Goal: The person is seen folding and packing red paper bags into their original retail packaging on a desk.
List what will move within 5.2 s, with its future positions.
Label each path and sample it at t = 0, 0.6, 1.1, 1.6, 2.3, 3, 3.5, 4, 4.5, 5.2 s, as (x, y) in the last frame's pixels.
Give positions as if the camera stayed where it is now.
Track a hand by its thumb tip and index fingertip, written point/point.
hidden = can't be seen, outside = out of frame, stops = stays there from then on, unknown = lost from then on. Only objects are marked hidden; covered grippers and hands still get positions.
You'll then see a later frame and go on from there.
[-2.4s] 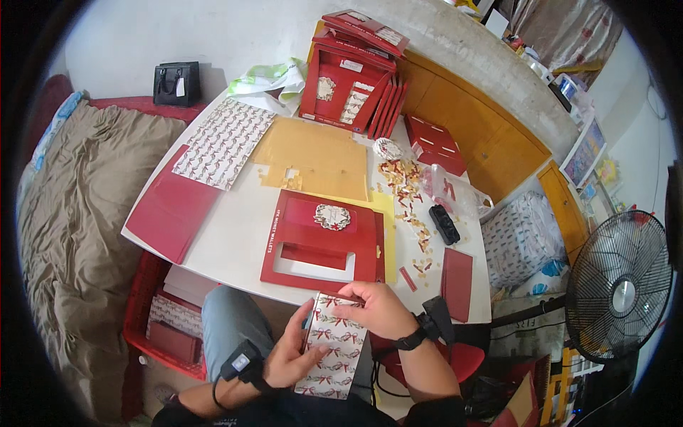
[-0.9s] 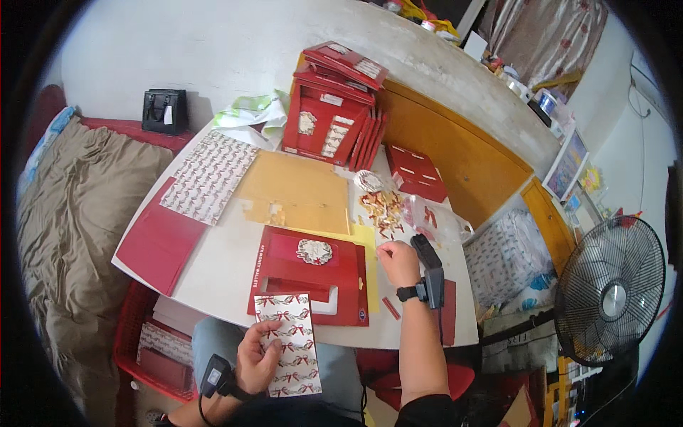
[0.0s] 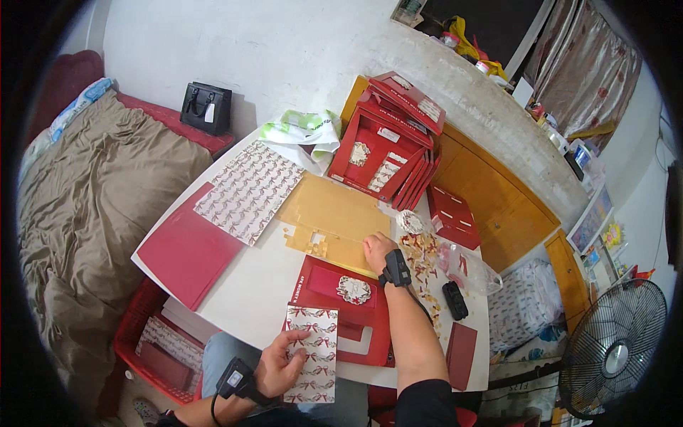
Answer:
white bow-patterned money wallets: (312, 354) (312, 352) (311, 353) (311, 352) (317, 360) (323, 381) (324, 382) (328, 383) (327, 383) (324, 377)
left hand: (305, 353)/(307, 338) (303, 349)/(307, 334) (303, 349)/(306, 333) (303, 348)/(306, 332) (308, 358)/(299, 322) (317, 383)/(310, 347) (316, 385)/(312, 347) (319, 386)/(317, 350) (319, 385)/(317, 350) (311, 380)/(319, 365)
right hand: (365, 242)/(367, 242) (368, 245)/(370, 247) (365, 243)/(369, 240) (369, 241)/(369, 241) (343, 337)/(342, 330) (335, 370)/(332, 360) (339, 368)/(338, 357) (337, 366)/(338, 359) (338, 366)/(337, 359) (424, 315)/(423, 316)

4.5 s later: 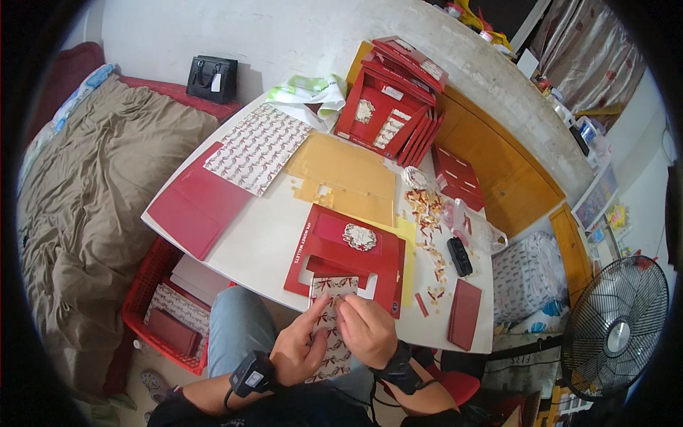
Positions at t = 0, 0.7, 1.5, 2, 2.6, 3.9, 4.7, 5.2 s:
white bow-patterned money wallets: (332, 329) (329, 326) (328, 328) (330, 330) (345, 337) (339, 348) stops
small red paper strip: (422, 304) (422, 304) (422, 304) (418, 309) hidden (352, 320) (344, 322) (345, 327)
left hand: (324, 332)/(322, 293) (316, 328)/(324, 312) (315, 327)/(327, 318) (316, 329)/(329, 321) (344, 343)/(349, 335) (340, 351)/(336, 307) (336, 354)/(332, 308) (331, 360)/(332, 314)
right hand: (343, 312)/(342, 302) (429, 268)/(428, 269) (419, 307)/(424, 306) (418, 316)/(424, 313) (363, 344)/(366, 338) (359, 330)/(357, 320) (356, 338)/(351, 323) (355, 344)/(350, 324)

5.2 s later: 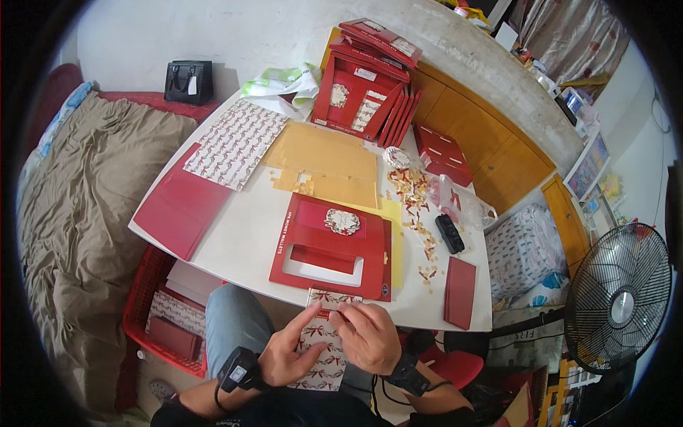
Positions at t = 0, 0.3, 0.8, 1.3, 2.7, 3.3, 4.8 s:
white bow-patterned money wallets: (326, 341) (329, 338) (343, 330) (352, 294) (398, 307) (393, 328) (329, 365)
red windowed retail package: (333, 246) (333, 246) (333, 246) (333, 246) (331, 252) (333, 278) (268, 313)
small red paper strip: (326, 315) (334, 321) hidden hidden (413, 324) (415, 330) hidden
left hand: (321, 350)/(317, 303) (318, 347)/(307, 295) (315, 344)/(306, 279) (317, 297)/(319, 284) (317, 250)/(332, 241) (322, 281)/(338, 269) (240, 305)/(238, 285)
right hand: (344, 332)/(336, 311) (346, 339)/(347, 310) (367, 335)/(362, 323) (373, 301)/(377, 289) (406, 320)/(405, 310) (408, 332)/(399, 324) (358, 376)/(344, 352)

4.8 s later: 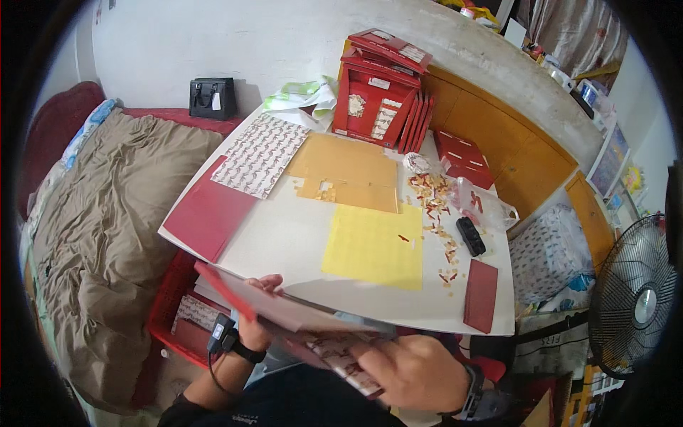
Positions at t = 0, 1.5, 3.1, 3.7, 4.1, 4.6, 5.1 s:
white bow-patterned money wallets: (341, 358) hidden hidden (342, 338) (337, 346) (329, 335) (327, 341)
red windowed retail package: (290, 312) (264, 355) (269, 355) (349, 308) (348, 313) (331, 307) (338, 307)
small red paper strip: hidden hidden hidden (373, 337) (368, 347) (358, 330) hidden
left hand: (264, 303)/(263, 285) (227, 299)/(245, 300) (244, 291)/(259, 291) (309, 327)/(310, 310) (304, 328)/(304, 313) (289, 321)/(296, 311) (302, 318)/(311, 312)
right hand: (369, 370)/(356, 345) (309, 372)/(299, 343) (282, 372)/(279, 332) (389, 318)/(385, 320) (385, 330)/(377, 328) (397, 300)/(391, 293) unknown

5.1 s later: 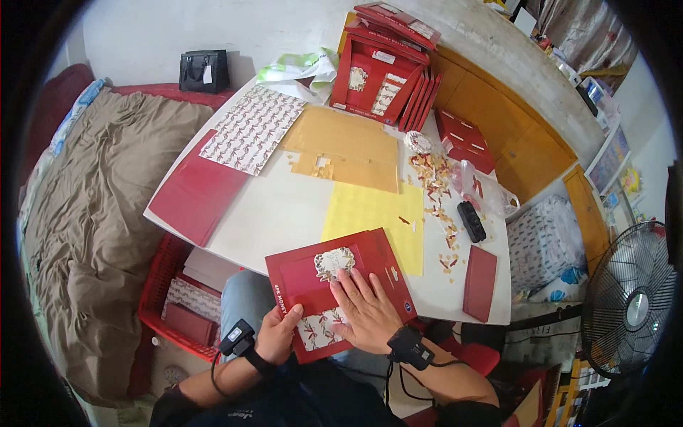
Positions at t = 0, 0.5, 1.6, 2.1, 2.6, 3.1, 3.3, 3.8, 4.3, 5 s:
white bow-patterned money wallets: (323, 329) (316, 330) (373, 308) (377, 303) hidden hidden hidden hidden hidden hidden
red windowed retail package: (336, 294) (341, 291) (367, 249) (364, 242) (392, 223) (403, 227) (406, 230) (410, 265) (399, 297) (399, 295)
left hand: (297, 304)/(306, 297) (306, 308)/(311, 296) (332, 307)/(333, 269) (329, 305)/(333, 267) (344, 265)/(329, 214) (341, 275)/(341, 227) (342, 277)/(343, 230) (333, 285)/(335, 251) (339, 309)/(328, 293) (332, 331)/(327, 289)

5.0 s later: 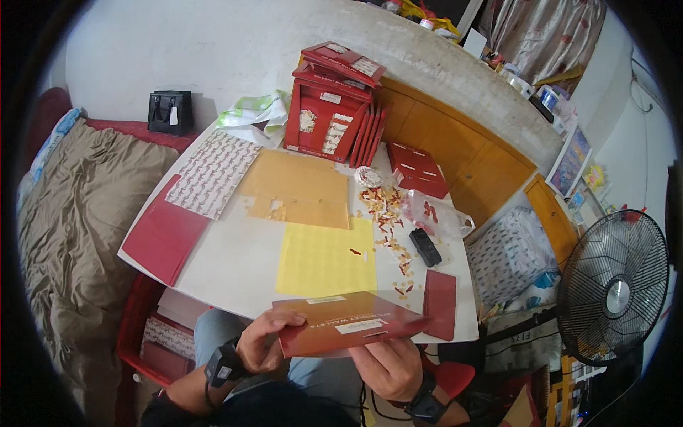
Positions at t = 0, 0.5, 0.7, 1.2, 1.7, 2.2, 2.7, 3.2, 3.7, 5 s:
red windowed retail package: (347, 323) (345, 325) (332, 330) (305, 316) (304, 316) (303, 322) (295, 312) (297, 313) (316, 302) (310, 321)
left hand: (290, 359)/(280, 321) (243, 298)/(253, 286) (230, 304)/(255, 295) (235, 256)/(272, 258) (238, 241)/(278, 254) (237, 241)/(277, 251) (233, 247)/(276, 246) (232, 245)/(274, 244) (218, 255)/(268, 257) (292, 355)/(294, 338)
right hand: (361, 352)/(352, 336) (362, 351)/(356, 337) (362, 358)/(359, 346) (302, 360)/(297, 344) (296, 354)/(286, 336) (292, 359)/(286, 341) (325, 347)/(324, 332) (314, 350)/(318, 334) (345, 329)/(345, 310) (320, 324)/(329, 287)

